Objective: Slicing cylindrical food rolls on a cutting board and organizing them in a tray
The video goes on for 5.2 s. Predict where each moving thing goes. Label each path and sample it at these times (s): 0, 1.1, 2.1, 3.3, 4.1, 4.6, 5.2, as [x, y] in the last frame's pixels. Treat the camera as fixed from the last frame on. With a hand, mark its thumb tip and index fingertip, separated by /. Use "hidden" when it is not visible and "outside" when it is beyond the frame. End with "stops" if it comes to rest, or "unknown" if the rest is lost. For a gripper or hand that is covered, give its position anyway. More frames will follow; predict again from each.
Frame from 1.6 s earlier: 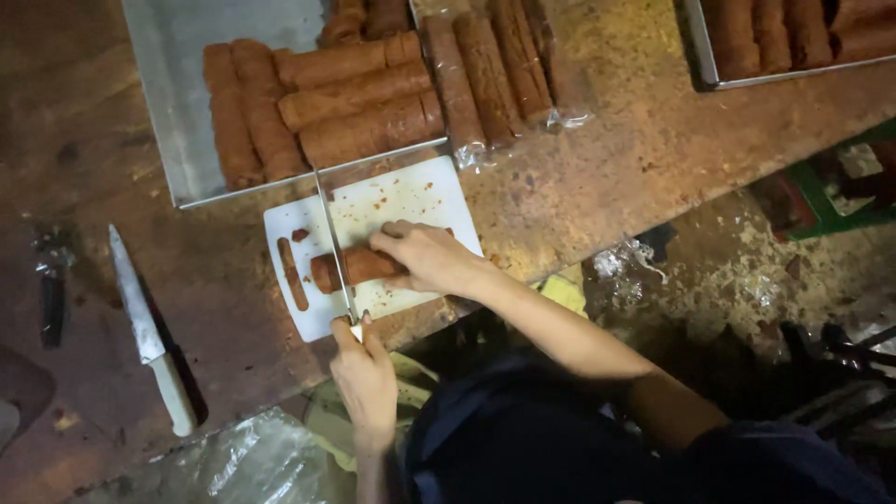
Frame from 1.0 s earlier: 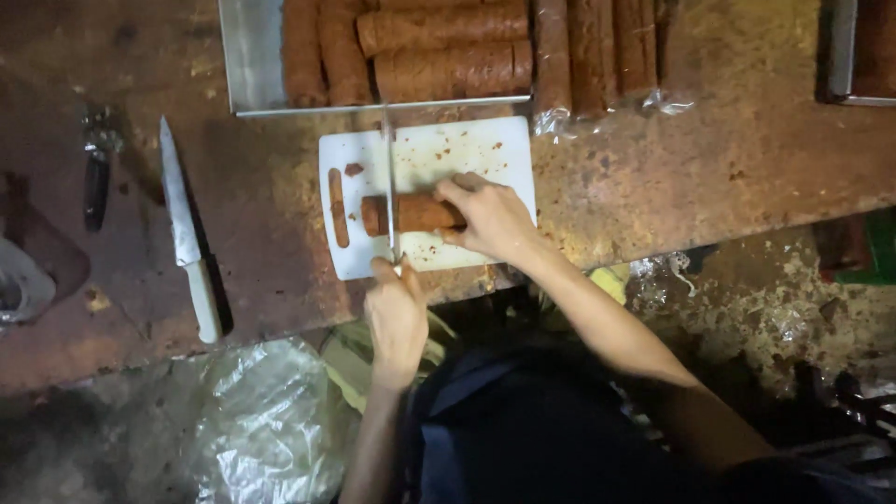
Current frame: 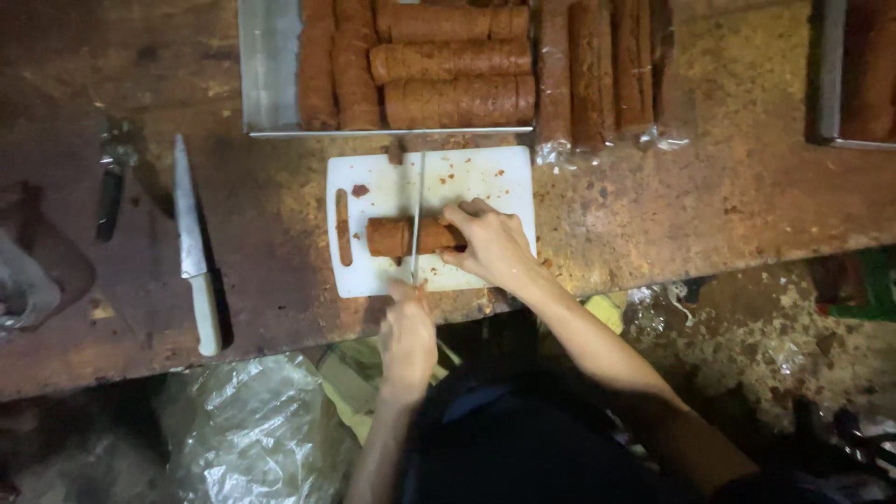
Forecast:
long white-handled knife: [417, 238] [437, 189] [433, 233] [439, 263] [435, 314] [407, 335] [214, 280]
brown food roll: [431, 235] [431, 232] [434, 235] [432, 221] [432, 207] stops
left hand: [423, 287]/[407, 294] [440, 254]/[425, 264] [436, 287]/[423, 295] [437, 326]/[426, 319] [435, 342]/[420, 349] [424, 350]/[396, 349] [317, 314]/[310, 298]
right hand: [443, 256]/[445, 222] [460, 259]/[463, 226] [470, 259]/[470, 227] [462, 245]/[471, 222] [468, 234]/[478, 193] [465, 234]/[475, 192] [467, 216]/[469, 199]

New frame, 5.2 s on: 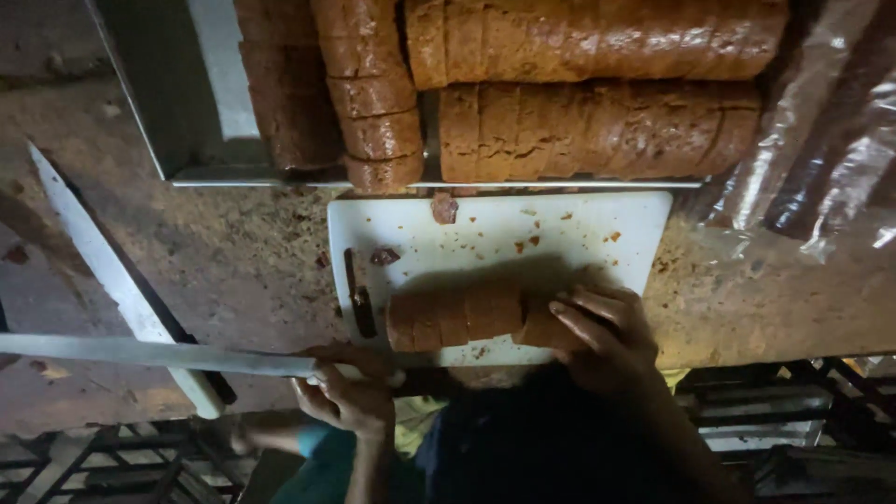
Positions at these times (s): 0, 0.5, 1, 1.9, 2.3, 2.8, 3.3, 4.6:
long white-handled knife: [189, 357] [191, 354] [208, 350] [240, 370] [325, 337] [265, 372] [528, 332] [465, 382]
brown food roll: [493, 315] [495, 310] [500, 320] [479, 351] [425, 338] [440, 358] [447, 326] [447, 348]
left hand: [330, 360]/[320, 364] [328, 366]/[304, 359] [330, 367]/[302, 349] [334, 390]/[323, 376] [376, 397]/[370, 395] [359, 440]/[350, 413] [498, 394]/[474, 394] [467, 427]/[452, 407]
right hand: [552, 342]/[555, 306] [555, 352]/[568, 304] [560, 343]/[579, 307] [521, 366]/[511, 332] [471, 351]/[454, 315] [534, 406]/[513, 332] [524, 363]/[527, 337] [530, 383]/[536, 370]

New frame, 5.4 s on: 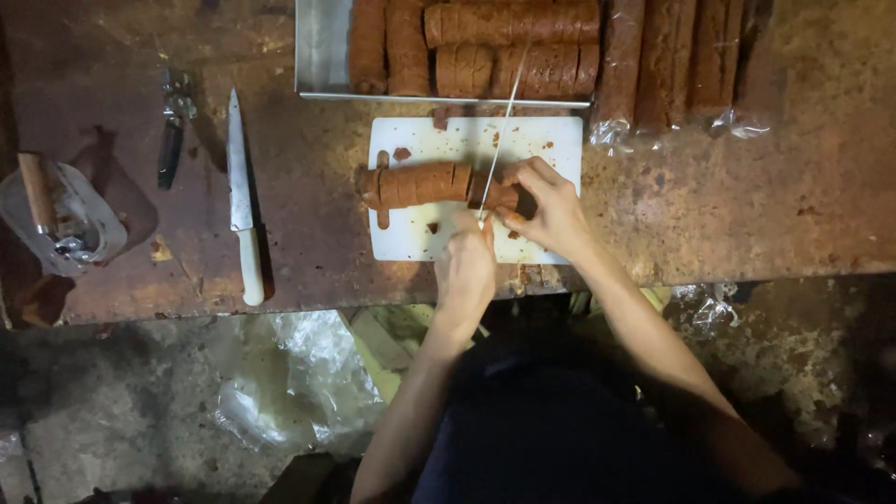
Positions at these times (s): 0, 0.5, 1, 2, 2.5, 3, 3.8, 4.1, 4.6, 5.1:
long white-handled knife: [497, 151] [467, 252] [509, 162] [497, 208] [294, 210] stops
brown food roll: [442, 183] [437, 183] [444, 183] [446, 181] [429, 187] [410, 163] [403, 35] stops
brown food roll: [753, 62] [753, 62] [753, 62] [753, 62] [753, 62] [753, 62] [753, 62] [758, 34] [805, 40] [497, 204]
clear plastic wrapper: [753, 67] [753, 67] [753, 67] [753, 67] [753, 67] [753, 67] [753, 67] [757, 40] [807, 41] [491, 208]
left hand: [493, 223]/[476, 232] [471, 300]/[456, 302] [499, 236]/[481, 247] [487, 262]/[466, 261] [334, 252]/[293, 262] [402, 195]/[367, 154] [312, 140]/[298, 128] [349, 222]/[349, 213] [459, 240]/[459, 233] [514, 238]/[478, 206]
right hand: [501, 213]/[506, 186] [498, 213]/[505, 195] [511, 220]/[514, 187] [519, 214]/[525, 182] [477, 229]/[460, 168] [451, 178]/[434, 133] outside [744, 49]/[801, 2] [764, 62]/[808, 49] [517, 206]/[504, 209]

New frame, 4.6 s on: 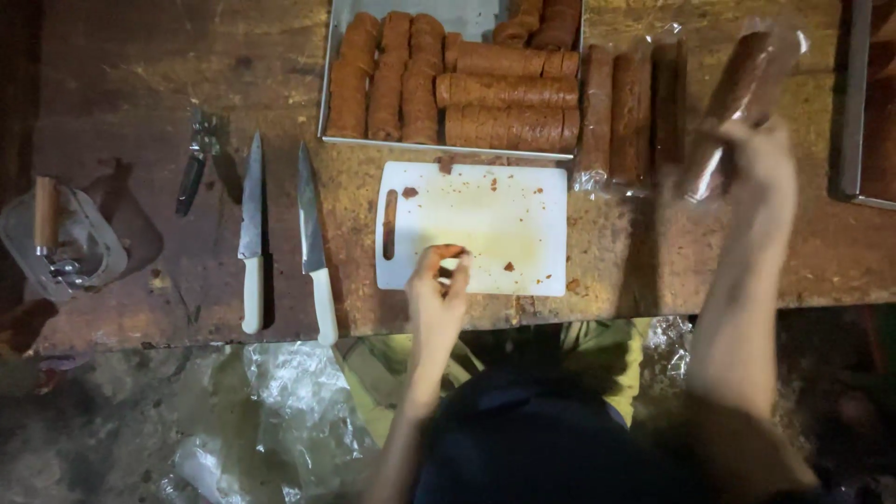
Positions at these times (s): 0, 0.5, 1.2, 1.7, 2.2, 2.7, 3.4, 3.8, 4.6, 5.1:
long white-handled knife: [314, 244] [314, 244] [314, 244] [314, 244] [314, 244] [314, 244] [344, 238] [405, 178] [433, 161] [431, 177]
brown food roll: [732, 112] [498, 228] [503, 251] [502, 226] [484, 232] [477, 215] stops
clear plastic wrapper: [734, 112] [499, 225] [495, 270] [372, 301] [246, 412] [260, 411] stops
left hand: [468, 255]/[467, 251] [516, 255]/[481, 231] [466, 253]/[477, 254] [334, 301]/[338, 282] [266, 468]/[267, 483] [283, 380]/[267, 399] [368, 282]/[331, 268] [422, 238]/[413, 246] [437, 224]/[426, 236] [435, 238]/[424, 250]
right hand: [704, 126]/[735, 119] [519, 225]/[507, 230] [486, 263]/[503, 204] [502, 223]/[488, 206] [480, 246]/[468, 207] [474, 240]/[471, 196] [449, 238]/[445, 205] [452, 240]/[453, 212] stops

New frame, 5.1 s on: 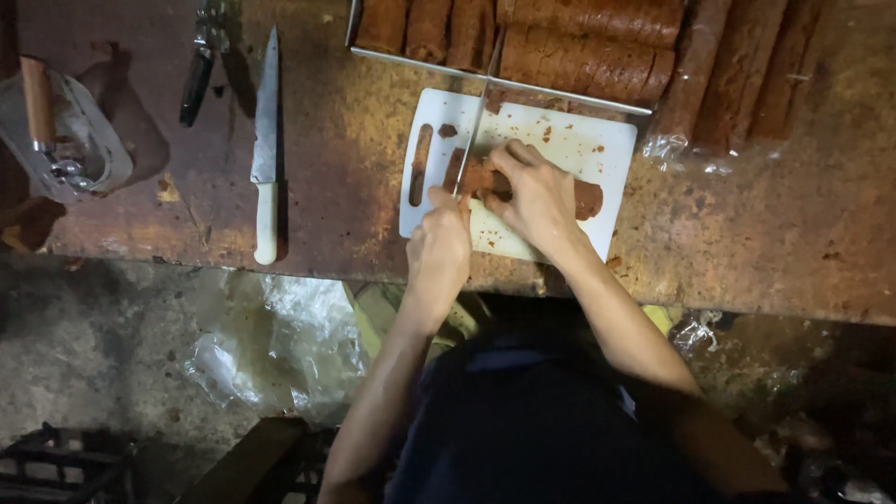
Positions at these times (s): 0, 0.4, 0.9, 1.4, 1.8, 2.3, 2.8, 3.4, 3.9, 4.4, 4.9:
long white-handled knife: [475, 129] [446, 246] [467, 191] [505, 129] [481, 203] [484, 202] [526, 137] [499, 25] outside outside outside
brown food roll: [525, 186] [522, 186] [523, 189] [521, 183] [523, 181] [521, 186] [519, 187] [522, 187] [529, 169] [533, 161] [536, 160]
left hand: [468, 201]/[453, 211] [444, 305]/[419, 296] [457, 250]/[439, 255] [495, 194]/[478, 204] [473, 269]/[453, 278] [474, 262]/[454, 266] [510, 200]/[493, 208] [494, 149]/[481, 146] [541, 49]/[528, 64] [554, 22]/[541, 49] [564, 43]/[541, 73]
right hand: [484, 202]/[493, 178] [485, 201]/[492, 178] [496, 209]/[501, 178] [507, 208]/[515, 176] [505, 206]/[513, 173] [515, 214]/[519, 184] [517, 212]/[530, 184] [520, 212]/[533, 182] [535, 196]/[527, 168] [547, 188]/[527, 155] [540, 176]/[531, 165]

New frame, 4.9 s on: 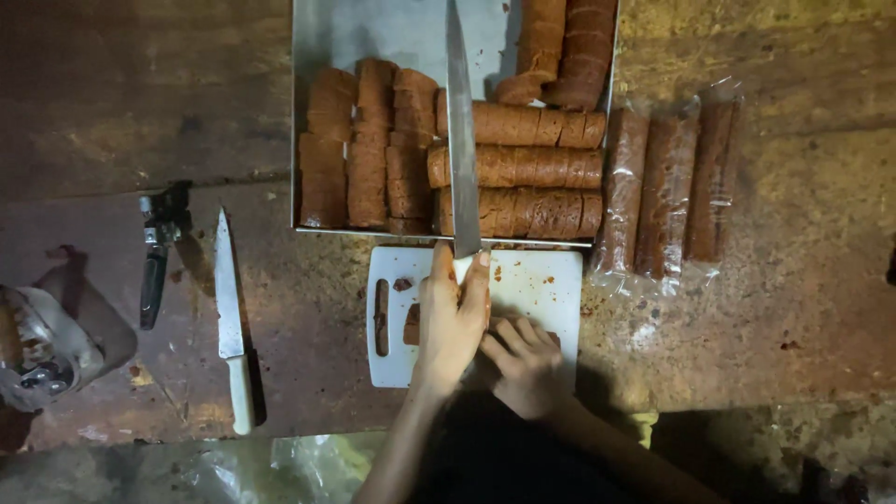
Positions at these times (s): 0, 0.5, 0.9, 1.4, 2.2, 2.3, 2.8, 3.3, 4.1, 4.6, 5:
long white-handled knife: [463, 161] [486, 157] [485, 131] [483, 161] [464, 330] [467, 331] [466, 314] [457, 352] [467, 351] [490, 312] [463, 394]
brown food roll: [483, 333] [479, 338] [479, 338] [481, 339] [475, 350] [474, 350] [474, 357] [471, 355] [476, 352] [473, 341] [473, 344]
left hand: [484, 257]/[468, 279] [499, 251]/[482, 270] [497, 225]/[479, 248] [494, 267]/[480, 283] [461, 408]/[444, 413] [467, 400]/[449, 402] [467, 381]/[450, 382] [449, 432]/[441, 424] [467, 418]/[451, 417] [485, 383]/[470, 383] [465, 461]/[454, 463]
right hand: [489, 350]/[479, 339] [485, 351]/[476, 340] [492, 366]/[475, 337] [493, 361]/[478, 342] [480, 371]/[482, 348] [481, 371]/[485, 349] [476, 373]/[483, 360] [470, 372]/[483, 363] [497, 379]/[493, 348] stops

